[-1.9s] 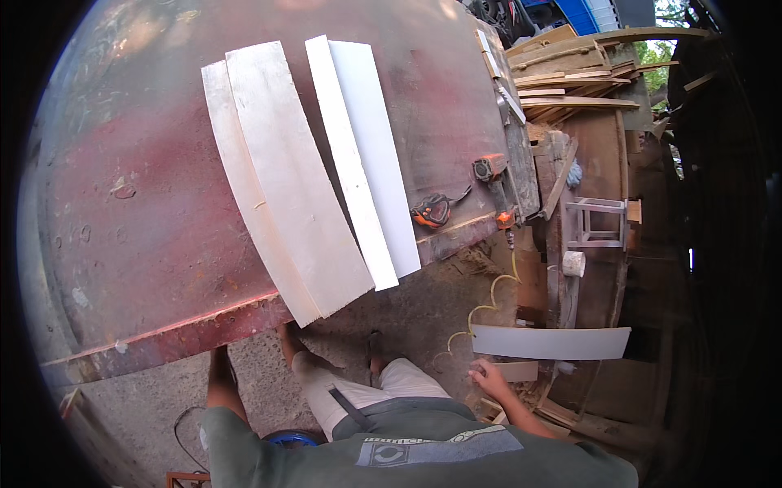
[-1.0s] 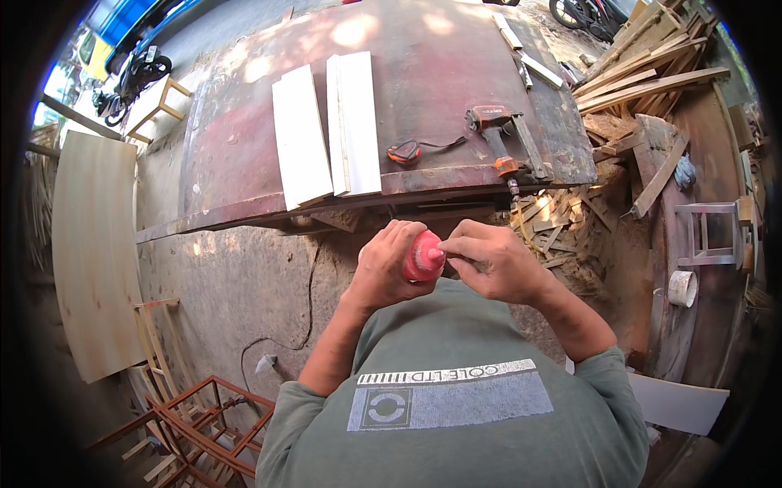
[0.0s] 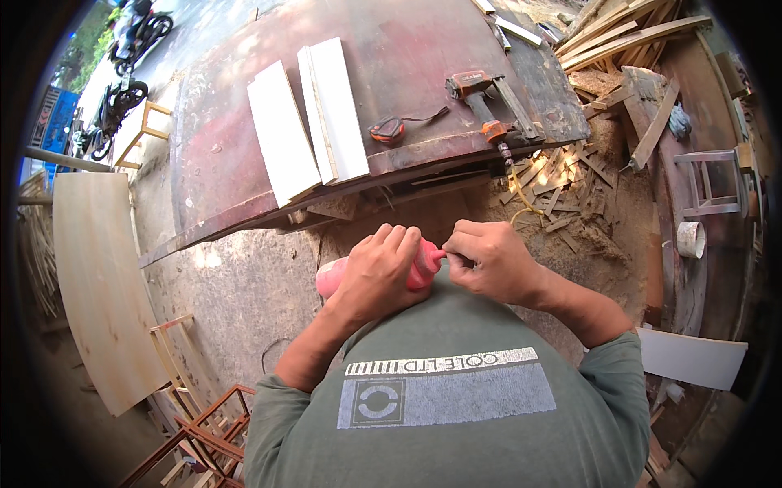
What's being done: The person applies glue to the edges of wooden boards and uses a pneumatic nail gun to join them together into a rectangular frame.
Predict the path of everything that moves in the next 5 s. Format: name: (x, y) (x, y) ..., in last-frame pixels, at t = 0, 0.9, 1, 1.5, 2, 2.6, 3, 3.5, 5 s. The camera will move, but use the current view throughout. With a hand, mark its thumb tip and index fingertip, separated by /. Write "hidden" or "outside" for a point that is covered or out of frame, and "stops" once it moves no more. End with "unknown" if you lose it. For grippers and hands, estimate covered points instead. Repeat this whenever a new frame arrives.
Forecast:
red glue squeeze bottle: (373, 271) (413, 255) (432, 244) (502, 216) (500, 207) (486, 208) (478, 202) (464, 193) (439, 94)
pale plywood board: (285, 133) (285, 133) (285, 133) (285, 133) (285, 133) (278, 128) (279, 130) (251, 118) (222, 63)
narrow white wooden strip: (315, 115) (315, 115) (315, 115) (315, 115) (315, 115) (315, 115) (315, 115) (315, 115) (295, 83)
left hand: (423, 281)/(418, 242) (433, 269)/(418, 224) (457, 263)/(435, 209) (463, 230)/(442, 168) (337, 155)/(298, 153) (323, 148)/(276, 157) (298, 152)/(270, 164) (302, 148)/(281, 154) (383, 150)/(324, 128)
right hand: (456, 255)/(450, 252) (516, 245)/(520, 229) (494, 256)/(510, 207) (483, 250)/(497, 211) (478, 239)/(498, 199) (461, 236)/(486, 200) (451, 227)/(476, 195) (436, 218)/(463, 188) (425, 125)/(432, 94)

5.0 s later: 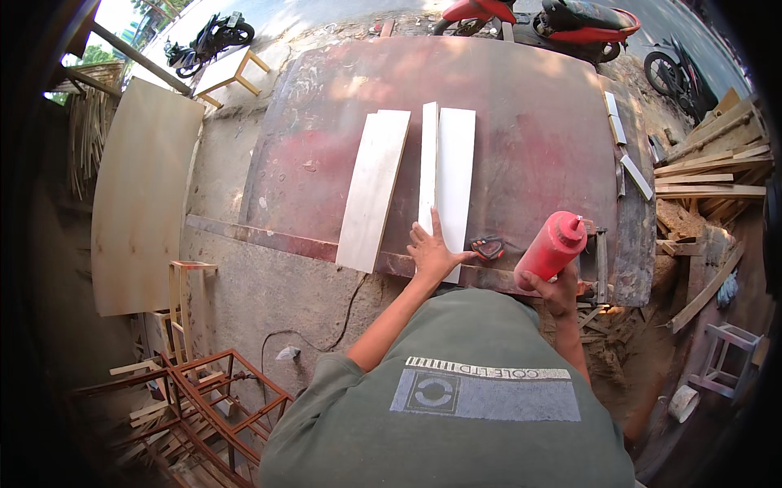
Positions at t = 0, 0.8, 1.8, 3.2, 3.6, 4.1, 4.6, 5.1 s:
red glue squeeze bottle: (551, 251) (560, 240) (589, 223) (721, 194) (656, 178) (686, 212) hidden (504, 427)
white-faced wooden board: (455, 189) (460, 167) (471, 143) (467, 128) (453, 135) (453, 145) (428, 143) (439, 135)
narrow white wooden strip: (428, 174) (434, 151) (419, 176) stops
left hand: (475, 256)/(430, 208) (474, 225)/(452, 184) (460, 197)/(501, 188) (487, 88)/(465, 70) (454, 95)/(448, 82) (436, 99)/(430, 84) (403, 87)/(397, 76) (417, 74)/(413, 63)
right hand: (526, 276)/(545, 245) (535, 261)/(557, 233) (576, 261)/(570, 236) (713, 220)/(726, 164) (642, 193)/(657, 153) (688, 202)/(728, 171) unknown

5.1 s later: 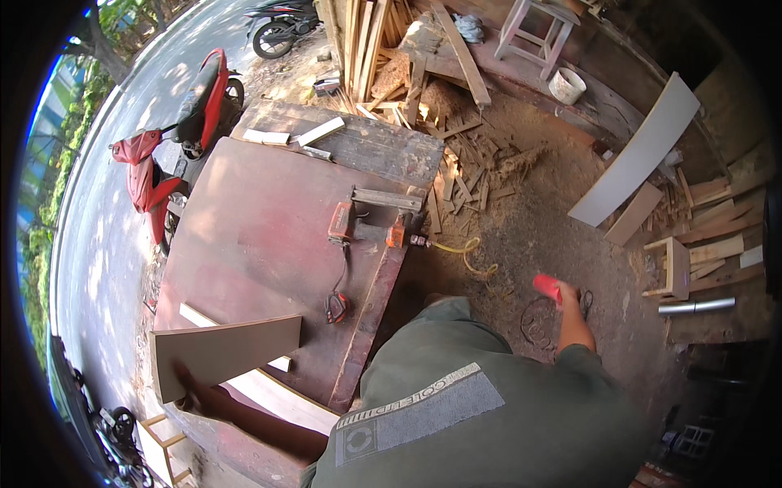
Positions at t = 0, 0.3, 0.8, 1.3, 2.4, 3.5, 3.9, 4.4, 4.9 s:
red glue squeeze bottle: (550, 288) (582, 155) (508, 57) (444, 57) (247, 170) (279, 156) (278, 148) (284, 239) (256, 352)
white-faced wooden board: (229, 350) (232, 348) (245, 361) (271, 363) (299, 315) (290, 330) (277, 336) (252, 404) (246, 382)
left hand: (175, 364)/(170, 359) (179, 351)/(173, 346) (193, 369)/(182, 363) (233, 359)/(210, 353) (316, 320)/(292, 320) (307, 334)/(282, 333) (289, 341)/(264, 335) (232, 396)/(213, 392) (215, 431)/(200, 394)
right hand: (555, 285)/(564, 289) (598, 160)/(612, 154) (499, 69)/(500, 36) (445, 75)/(425, 36) (224, 189)/(200, 148) (265, 171)/(246, 122) (263, 159)/(249, 117) (273, 240)/(279, 223) (261, 381)/(240, 374)

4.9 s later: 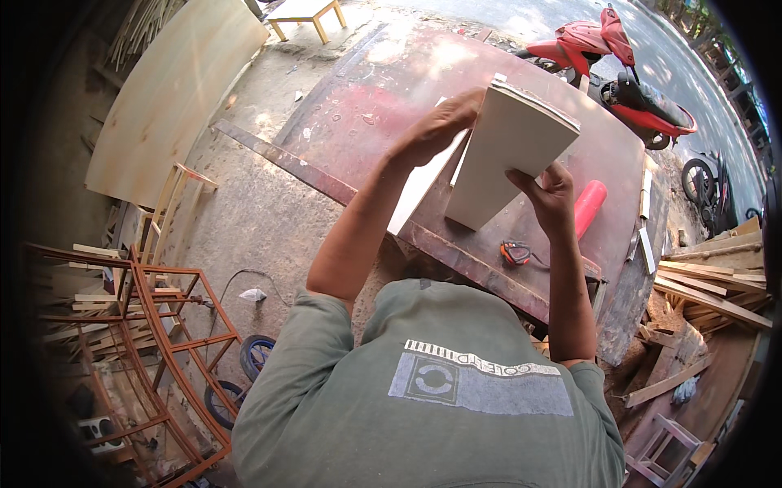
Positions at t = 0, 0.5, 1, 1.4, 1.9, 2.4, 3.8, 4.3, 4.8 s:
white-faced wooden board: (507, 159) (559, 175) (571, 176) (569, 163) (620, 183) (622, 224) (502, 166) (503, 183) (499, 185)
pale plywood board: (422, 183) (427, 155) (426, 149) (434, 133) (441, 158) (432, 190) (415, 124) (406, 131) (405, 128)
left hand: (479, 104)/(501, 96) (421, 223)/(386, 177) (402, 200)/(380, 172) (366, 217)/(388, 194) (377, 223)/(377, 176) (456, 201)/(457, 152) (420, 174)/(452, 89) (402, 178)/(437, 100) (413, 175)/(437, 102)
right hand: (510, 179)/(514, 154) (565, 185)/(568, 170) (578, 191)/(588, 165) (581, 189)/(561, 115) (632, 188)/(645, 144) (611, 221)/(648, 202) (475, 209)/(505, 133) (452, 202)/(467, 132) (451, 196)/(459, 132)

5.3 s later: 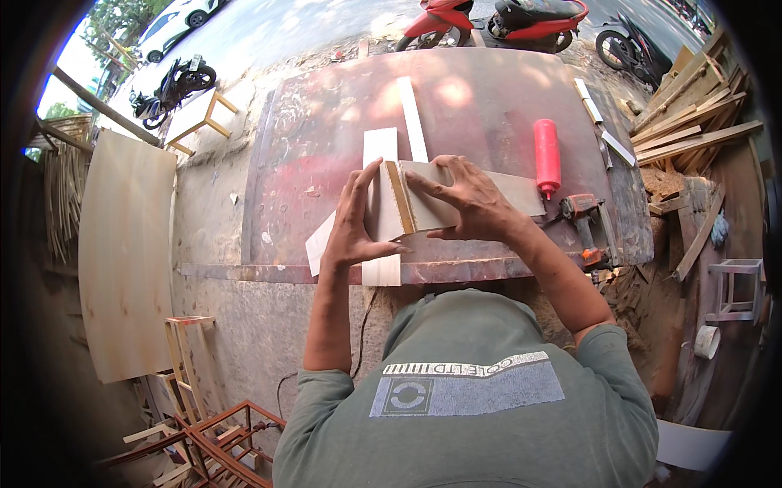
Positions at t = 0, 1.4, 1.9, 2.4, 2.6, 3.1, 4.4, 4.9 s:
white-faced wooden board: (474, 198) (464, 186) (460, 185) (464, 184) (462, 184) (463, 183) (458, 181) (466, 181)
pale plywood board: (354, 222) (344, 200) (346, 200) (349, 197) (348, 197) (348, 196) (345, 196) (353, 191)
left hand: (410, 248)/(379, 159) (405, 212)/(384, 137) (408, 217)/(384, 136) (405, 218)/(389, 131) (405, 218)/(391, 134) (409, 214)/(391, 132) (404, 208)/(406, 164) (405, 203)/(403, 162)
right hand: (433, 232)/(405, 176) (428, 216)/(402, 157) (426, 217)/(399, 159) (427, 217)/(400, 158) (426, 218)/(400, 157) (425, 214)/(400, 155) (424, 221)/(418, 139) (426, 222)/(425, 138)

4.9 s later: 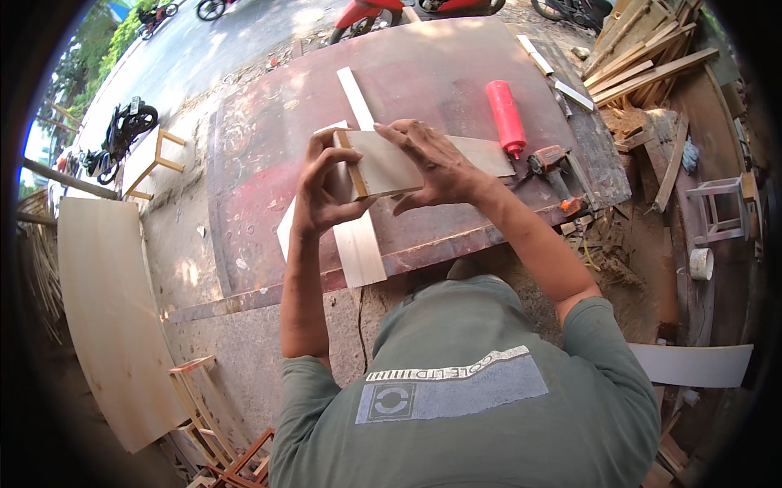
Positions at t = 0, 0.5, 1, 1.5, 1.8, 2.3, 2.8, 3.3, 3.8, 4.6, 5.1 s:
white-faced wooden board: (430, 161) (426, 159) (407, 154) (387, 160) (384, 165) hidden hidden hidden (409, 166) (422, 172) (415, 171)
pale plywood board: (315, 199) (308, 202) (298, 207) (303, 211) (306, 212) (308, 215) (315, 215) (331, 213) (316, 213) (305, 217) (300, 216)
orange pneumatic nail gun: (557, 174) (560, 177) (595, 159) (529, 104) (421, 122) (344, 129) (343, 129) (386, 161) (489, 130) (571, 207) (514, 176)
left hand: (371, 198)/(360, 156) (370, 204)/(358, 163) (377, 196)/(363, 156) (386, 194)/(369, 154) (389, 194)/(370, 152) (392, 192)/(372, 139) (394, 187)/(378, 143) (417, 191)/(405, 139) (406, 196)/(385, 134) (385, 205)/(371, 164) (387, 203)/(366, 142)
right hand: (397, 212)/(378, 125) (548, 195)/(563, 166) (585, 171)/(590, 163) (517, 160)/(509, 123) (392, 184)/(390, 153) (319, 183)/(337, 149) (317, 179)/(334, 146) (374, 173)/(386, 152) (430, 217)/(443, 177) (586, 298)/(595, 235) (516, 279)/(517, 222)

